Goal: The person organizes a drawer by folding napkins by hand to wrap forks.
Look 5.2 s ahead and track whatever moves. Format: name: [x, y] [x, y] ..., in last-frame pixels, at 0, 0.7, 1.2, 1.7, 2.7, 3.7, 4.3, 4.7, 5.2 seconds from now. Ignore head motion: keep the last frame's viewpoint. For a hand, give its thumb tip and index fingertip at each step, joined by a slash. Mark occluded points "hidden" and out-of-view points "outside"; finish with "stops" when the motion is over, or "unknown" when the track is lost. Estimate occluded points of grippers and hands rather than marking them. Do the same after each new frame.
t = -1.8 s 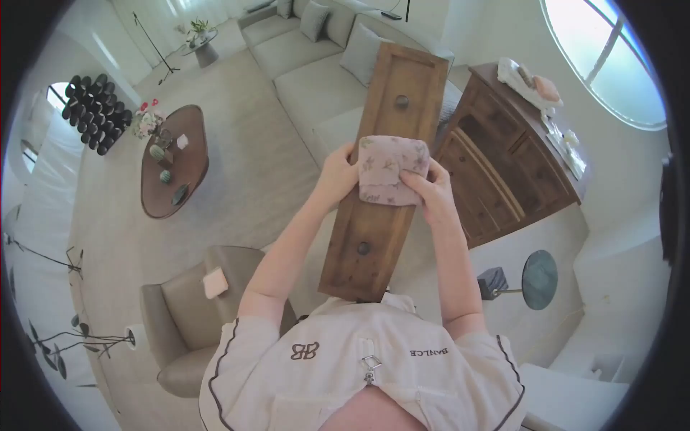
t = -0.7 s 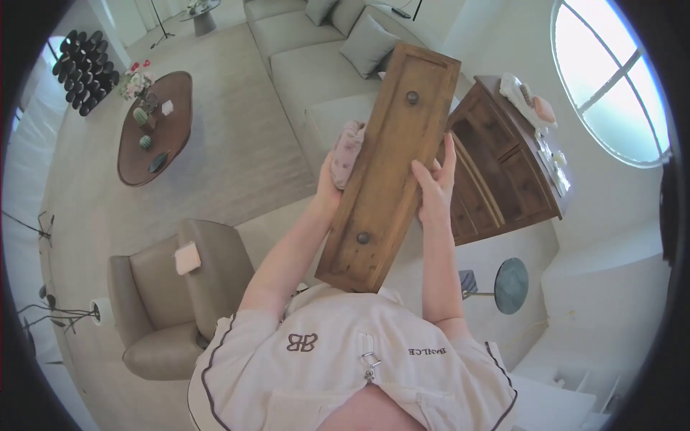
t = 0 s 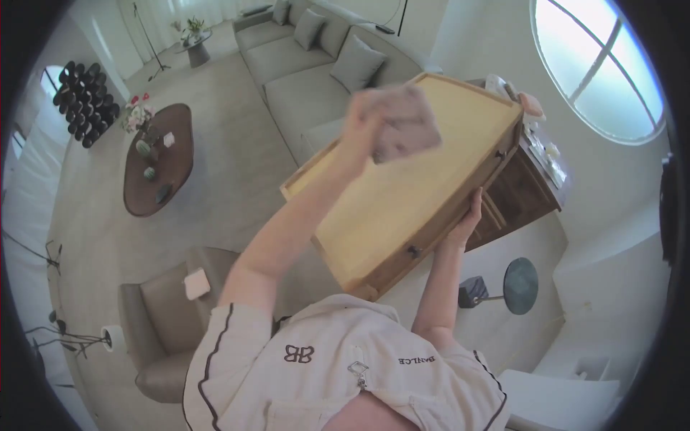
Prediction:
wooden drawer: [404, 189] [436, 163] [399, 156] [360, 125] [348, 125] stops
folded lilac floral cloth: [402, 124] [346, 164] [353, 196] [324, 165] [326, 158] [386, 102] [391, 81] [380, 79] [379, 79]
left hand: [380, 107]/[375, 94] [332, 150]/[331, 144] [346, 183]/[346, 177] [315, 153]/[323, 156] [319, 150]/[315, 153] [380, 90]/[364, 82] [385, 72]/[389, 80] [373, 77]/[378, 79] [371, 72]/[381, 80]
right hand: [481, 188]/[466, 174] [461, 144]/[460, 141] [410, 133]/[409, 132] [353, 112]/[358, 113] [317, 123]/[320, 123] [390, 101]/[389, 103] [398, 82]/[394, 82] [393, 72]/[388, 70] [387, 80]/[385, 74]

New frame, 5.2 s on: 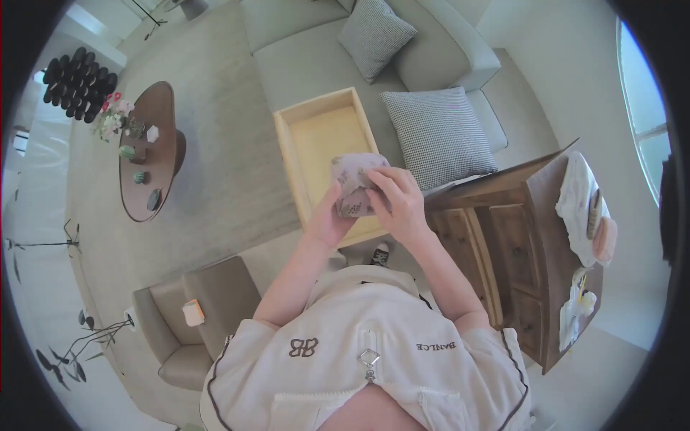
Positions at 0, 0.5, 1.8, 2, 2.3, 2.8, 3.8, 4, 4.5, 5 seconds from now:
folded lilac floral cloth: [358, 183] [355, 189] [324, 187] [314, 189] [291, 182] [290, 161] [297, 164] [331, 141] [310, 126] [302, 131]
left hand: [337, 177]/[366, 170] [333, 177]/[363, 174] [312, 198]/[319, 160] [311, 171]/[332, 159] [286, 170]/[306, 152] [267, 163]/[293, 153] [279, 155]/[300, 158] [287, 168]/[290, 169] [305, 189]/[299, 187] [303, 191]/[299, 189]
right hand: [374, 186]/[372, 173] [368, 192]/[362, 183] [329, 198]/[334, 174] [335, 179]/[341, 134] [295, 192]/[301, 156] [303, 165]/[302, 169] [306, 172]/[312, 168] [335, 146]/[334, 147] [312, 137]/[314, 138] [306, 144]/[308, 150]

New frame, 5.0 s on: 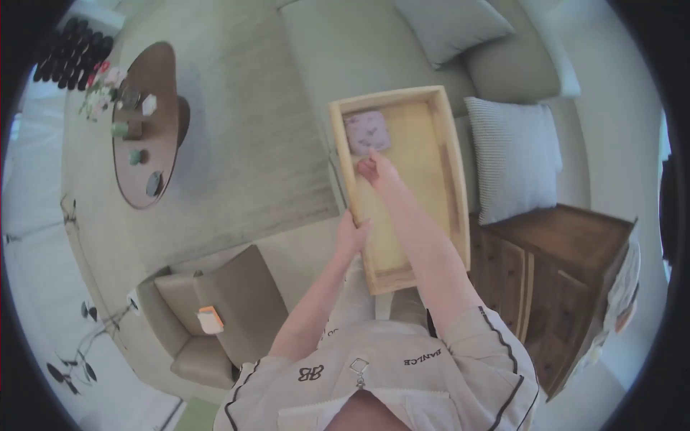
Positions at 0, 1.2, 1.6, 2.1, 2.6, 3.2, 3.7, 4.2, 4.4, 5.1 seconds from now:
folded pink cloth: [625, 316] [627, 317] [632, 329] [573, 324] [553, 311] [521, 291] [481, 283] [433, 272] [412, 267] [407, 192]
left hand: [368, 220]/[358, 210] [475, 258]/[469, 239] [488, 274]/[482, 257] [590, 320]/[598, 305] [553, 342]/[582, 306] [528, 283]/[519, 284] [479, 273]/[508, 275] [443, 280]/[459, 259] [375, 223]/[393, 235] [379, 196]/[374, 190]
right hand: [369, 148]/[368, 155] [615, 344]/[627, 340] [624, 350]/[625, 344] [566, 376]/[582, 365] [542, 398]/[565, 363] [521, 317]/[522, 306] [460, 362]/[477, 330] [438, 320]/[429, 280] [422, 311]/[433, 268] [406, 212]/[413, 210]

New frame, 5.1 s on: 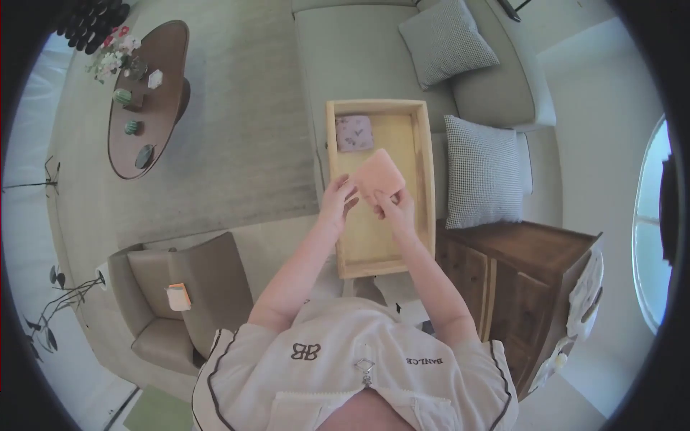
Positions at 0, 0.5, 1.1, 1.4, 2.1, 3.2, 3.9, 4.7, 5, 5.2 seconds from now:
folded pink cloth: [378, 176] [350, 157] [357, 129] stops
folded gray-brown cloth: hidden hidden hidden hidden [595, 300] hidden [418, 291] [401, 283] [396, 281] [383, 261]
left hand: [355, 178]/[351, 176] [350, 161]/[349, 153] [325, 186]/[325, 185] [319, 190]/[320, 189] [426, 229]/[423, 225] [496, 349]/[537, 328] [402, 296]/[437, 276] [400, 346]/[419, 295] [377, 259]/[418, 259] [363, 238]/[406, 235]
right hand: [377, 191]/[382, 192] [371, 170]/[374, 168] [360, 140]/[362, 141] [359, 142]/[362, 145] [593, 310]/[599, 302] [530, 378]/[552, 352] [475, 334]/[468, 299] [435, 356]/[440, 326] [453, 302]/[448, 284] [408, 276]/[406, 274]

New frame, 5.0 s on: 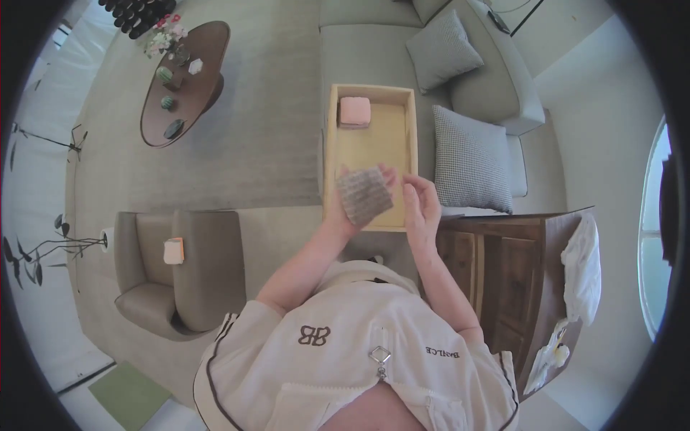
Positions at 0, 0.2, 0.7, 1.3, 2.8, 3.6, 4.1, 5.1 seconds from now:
folded gray-brown cloth: [364, 195] [356, 181] [368, 131] [355, 111] [354, 107] stops
left hand: [346, 162]/[381, 166] [338, 152]/[375, 156] [324, 143]/[342, 150] [302, 162]/[315, 168] [355, 119]/[354, 117] [340, 134]/[341, 139] [396, 206]/[400, 207] [433, 213]/[435, 214]
right hand: [407, 186]/[404, 177] [375, 193]/[376, 197] [372, 139]/[375, 140] [361, 119]/[362, 119] [384, 215]/[382, 215] [401, 208]/[399, 207] [545, 296]/[549, 291] [565, 367]/[568, 368]

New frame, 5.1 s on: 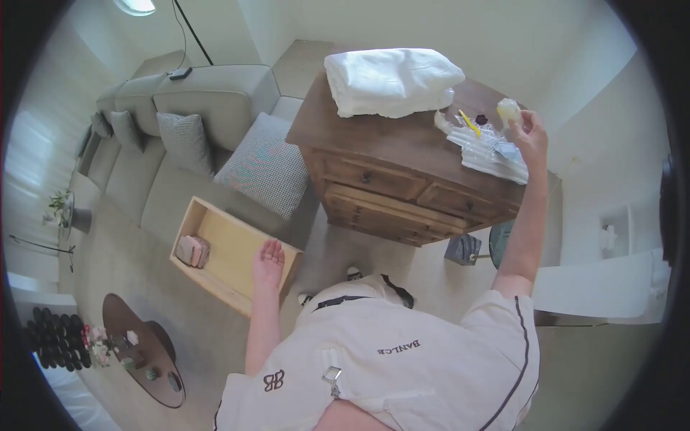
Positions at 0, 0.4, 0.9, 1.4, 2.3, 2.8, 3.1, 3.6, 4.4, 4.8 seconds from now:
clear plastic bag with yellowish contents: [509, 112] [509, 98] [456, 120] [360, 149] [341, 161] [347, 162] [337, 158] [291, 196] [206, 218] [217, 227]
left hand: [265, 244]/[269, 239] [300, 203]/[307, 196] [393, 173]/[367, 125] [352, 140]/[364, 126] [333, 146]/[340, 143] [358, 148]/[356, 141] [334, 144]/[331, 138] [263, 201]/[293, 161] [211, 232]/[205, 197] [187, 239]/[216, 209]
right hand: [512, 119]/[517, 113] [512, 105]/[515, 102] [477, 126]/[453, 109] [372, 169]/[374, 152] [355, 155]/[353, 140] [363, 170]/[354, 149] [390, 165]/[389, 148] [364, 182]/[357, 132] [207, 262]/[194, 205] [219, 239]/[198, 207]

